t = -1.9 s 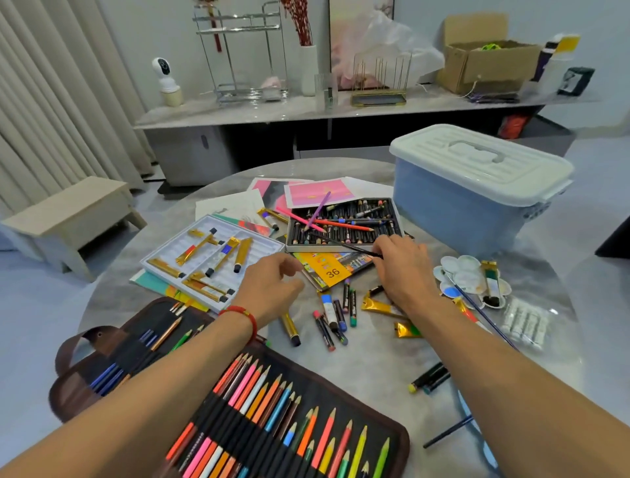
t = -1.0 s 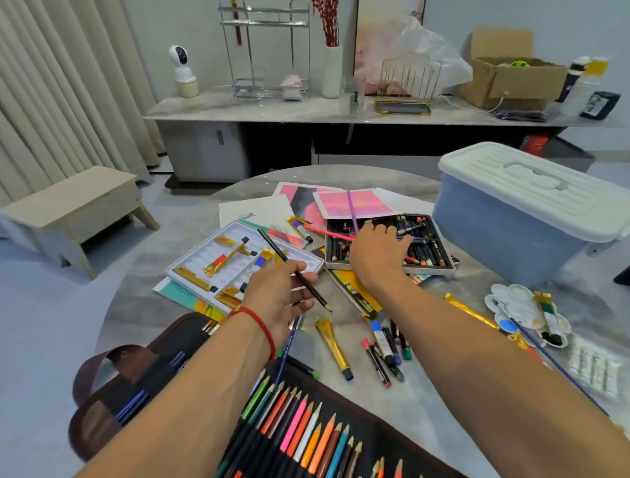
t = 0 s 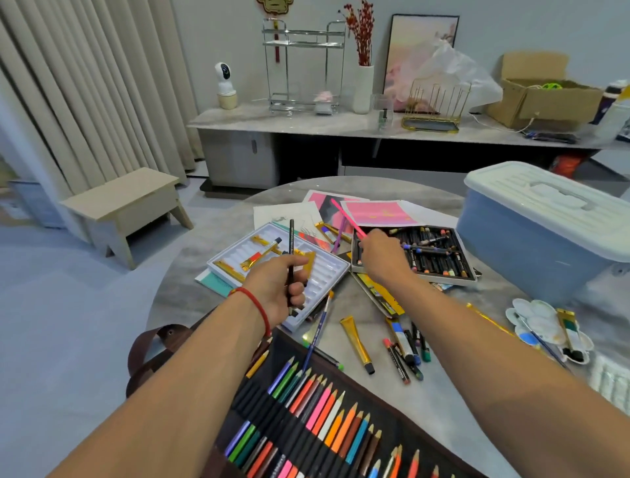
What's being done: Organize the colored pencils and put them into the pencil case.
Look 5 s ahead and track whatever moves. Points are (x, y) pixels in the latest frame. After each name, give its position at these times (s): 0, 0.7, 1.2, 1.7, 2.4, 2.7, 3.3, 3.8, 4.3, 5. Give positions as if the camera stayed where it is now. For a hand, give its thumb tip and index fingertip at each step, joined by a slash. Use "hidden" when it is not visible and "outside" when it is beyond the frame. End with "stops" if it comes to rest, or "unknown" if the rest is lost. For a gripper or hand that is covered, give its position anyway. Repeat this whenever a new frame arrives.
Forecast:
black colored pencil: (290, 266) (261, 268) (287, 252) (231, 295) (230, 332) (233, 325) (233, 325) (234, 325) (211, 320) (171, 312)
purple colored pencil: (341, 233) (317, 248) (284, 270) (226, 298) (212, 347) (212, 346) (213, 344) (213, 347) (208, 346) (170, 336)
pink colored pencil: (351, 221) (332, 222) (291, 238) (245, 283) (228, 346) (226, 349) (224, 348) (224, 349) (224, 333) (272, 301)
red-orange colored pencil: hidden hidden (363, 337) (309, 352) (277, 372) (274, 375) (289, 352) (283, 357) (253, 402) (251, 436)
brown roll-up pencil case: (310, 429) (310, 429) (310, 429) (310, 429) (317, 447) (307, 436) (310, 436) (309, 441) (309, 453) (313, 453)
left hand: (309, 264)/(309, 264) (275, 265)/(280, 263) (291, 227)/(307, 252) (235, 305)/(234, 320) (229, 347)/(213, 353) (228, 346)/(212, 354) (227, 347)/(213, 357) (228, 348)/(213, 357) (228, 337)/(214, 348) (185, 319)/(210, 319)
right hand: (368, 248)/(369, 248) (339, 244)/(338, 241) (303, 272)/(306, 302) (311, 345)/(306, 339) (281, 362)/(277, 364) (274, 363)/(269, 367) (327, 321)/(321, 321) (301, 340)/(309, 329) (288, 355)/(281, 336) (298, 337)/(297, 338)

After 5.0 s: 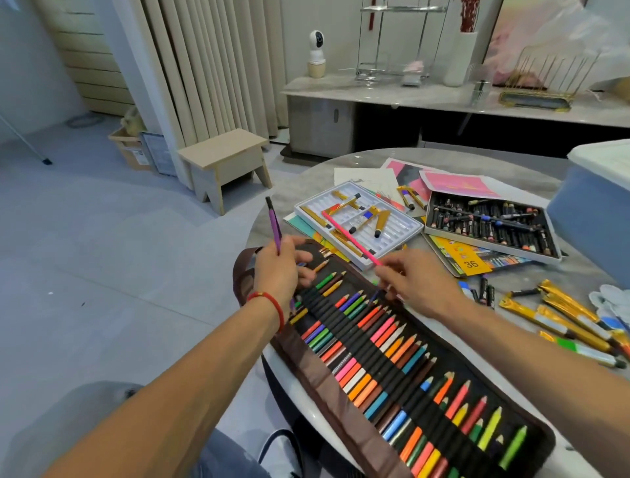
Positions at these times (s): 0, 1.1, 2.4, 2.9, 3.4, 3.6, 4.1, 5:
black colored pencil: (276, 229) (303, 261) (306, 269) (307, 268) (314, 257) (326, 253) (370, 296) (355, 299)
purple colored pencil: (279, 241) (279, 277) (280, 287) (278, 289) (315, 277) (306, 281) (262, 292) (262, 294)
pink colored pencil: (352, 239) (362, 282) (334, 321) (331, 326) stops
brown roll-up pencil case: (374, 360) (373, 365) (374, 387) stops
left hand: (286, 235)/(303, 241) (290, 274)/(284, 267) (293, 281)/(288, 274) (294, 280)/(288, 277) (313, 240)/(341, 248) (305, 244)/(325, 253) (284, 277)/(277, 287) (283, 278)/(277, 285)
right hand: (373, 268)/(371, 270) (384, 262)/(383, 264) (364, 297)/(363, 298) (374, 304)/(354, 300) (327, 292)/(328, 293) (349, 287)/(354, 289) (402, 279)/(399, 280) (378, 276)/(375, 279)

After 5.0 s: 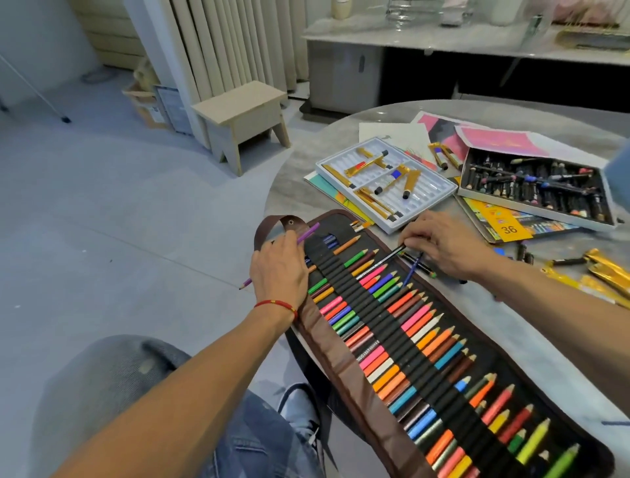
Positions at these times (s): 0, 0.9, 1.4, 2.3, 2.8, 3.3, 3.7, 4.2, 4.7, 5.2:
black colored pencil: (379, 263) (365, 271) (349, 282) stops
purple colored pencil: (282, 255) (284, 256) (282, 258) (314, 222) (384, 245) (369, 242) (367, 246) (363, 252) (339, 263) (338, 265)
left hand: (304, 240)/(297, 247) (305, 241)/(296, 245) (303, 240)/(295, 244) (299, 195)/(334, 192) (307, 259)/(310, 247) (307, 260)/(311, 248) (298, 252)/(312, 247) (291, 253)/(306, 246) stops
right hand: (405, 240)/(401, 243) (389, 253)/(390, 254) (380, 259)/(378, 255) (355, 245)/(346, 246) (424, 231)/(416, 235) (402, 221)/(395, 227) (396, 222)/(391, 231) (386, 233)/(385, 242) (371, 234)/(382, 232) (366, 241)/(370, 240)

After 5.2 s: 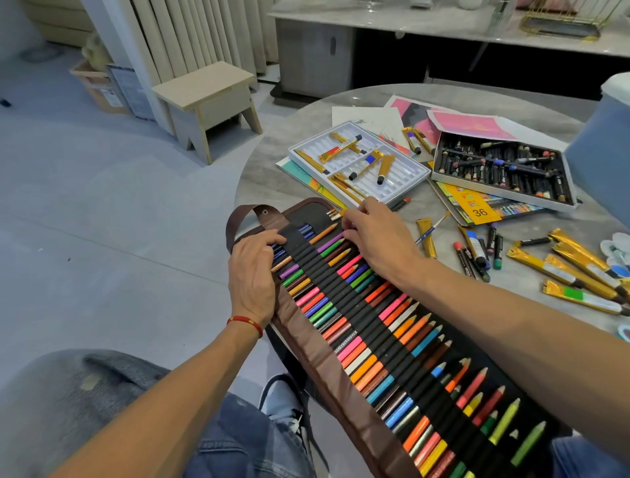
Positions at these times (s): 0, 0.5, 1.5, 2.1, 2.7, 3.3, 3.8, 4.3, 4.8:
blue paintbrush: (414, 244) (414, 244) (414, 244) (414, 244) (414, 244) (414, 244) (414, 244) (414, 244) (473, 192)
brown roll-up pencil case: (379, 338) (379, 337) (376, 337) (361, 315) (361, 315) (361, 315) (361, 315) (371, 325) (372, 323)
left hand: (268, 242)/(280, 238) (265, 243)/(278, 237) (283, 241)/(286, 244) (411, 244)/(428, 230) (468, 252)/(485, 249) (397, 203)/(402, 190) (371, 204)/(368, 201) (306, 228)/(292, 201) (305, 240)/(294, 205)
right hand: (342, 228)/(346, 227) (337, 233)/(341, 235) (346, 237)/(336, 229) outside/(620, 233) outside (501, 214)/(490, 190) (478, 204)/(467, 188) (439, 231)/(412, 216) (456, 213)/(442, 211)

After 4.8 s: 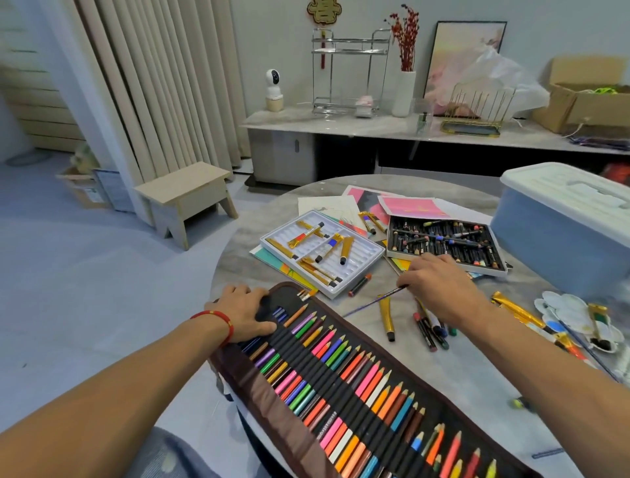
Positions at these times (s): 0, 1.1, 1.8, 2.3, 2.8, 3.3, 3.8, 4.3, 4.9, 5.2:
blue paintbrush: (386, 296) (338, 287) (338, 275) (311, 289) (311, 291) (283, 314) hidden hidden hidden hidden
blue paintbrush: (553, 452) (553, 452) (553, 452) (553, 452) (553, 452) (553, 452) (553, 452) (553, 452) (571, 429) (564, 442)
blue paintbrush: (585, 350) (585, 350) (585, 350) (585, 350) (585, 350) (585, 350) (585, 350) (585, 355) (570, 360) (567, 355)
brown roll-up pencil case: (349, 404) (348, 406) (343, 405) (346, 403) (347, 405) (348, 405) (341, 409) (353, 391) stops
left hand: (278, 324)/(267, 290) (282, 325)/(267, 303) (280, 324)/(288, 293) (291, 306)/(293, 291) (293, 308)/(293, 294) (295, 310)/(293, 298) (298, 305)/(294, 290) (428, 321)/(442, 299) (575, 443)/(587, 429) (564, 437)/(564, 428)
right hand: (409, 287)/(397, 286) (362, 275)/(348, 275) (358, 259)/(347, 259) (307, 289)/(306, 268) (333, 273)/(337, 277) (312, 289)/(318, 291) (358, 290)/(358, 272) (622, 348)/(619, 346) (606, 352)/(605, 345) (606, 352)/(597, 340)

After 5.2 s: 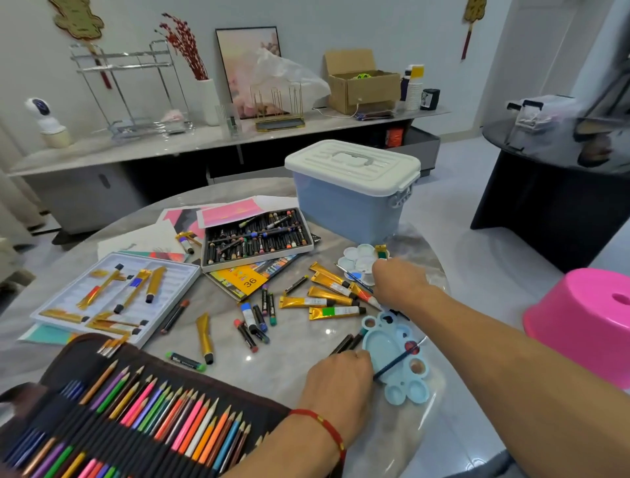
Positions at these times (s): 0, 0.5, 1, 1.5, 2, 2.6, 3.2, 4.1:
blue paintbrush: (392, 364) (216, 267) (150, 291) (164, 288) (153, 282) (151, 292) (146, 325) hidden
blue paintbrush: (376, 293) (258, 275) (102, 290) (119, 292) (112, 283) (109, 294) (116, 313) (102, 326)
brown roll-up pencil case: (157, 439) (157, 439) (157, 439) (168, 455) (166, 458) (166, 458) (154, 456) (155, 456)
left hand: (359, 372)/(361, 363) (201, 293)/(206, 309) (112, 326)/(112, 331) (72, 364)/(75, 341) (75, 365)/(74, 335) (72, 365)/(74, 331) (60, 365)/(58, 333) (56, 362)/(54, 332)
right hand: (384, 282)/(380, 274) (272, 287)/(274, 301) (119, 282)/(121, 299) (138, 280)/(140, 291) (135, 268)/(135, 278) (124, 289)/(128, 292) (110, 328)/(147, 313) (142, 296)/(132, 307)

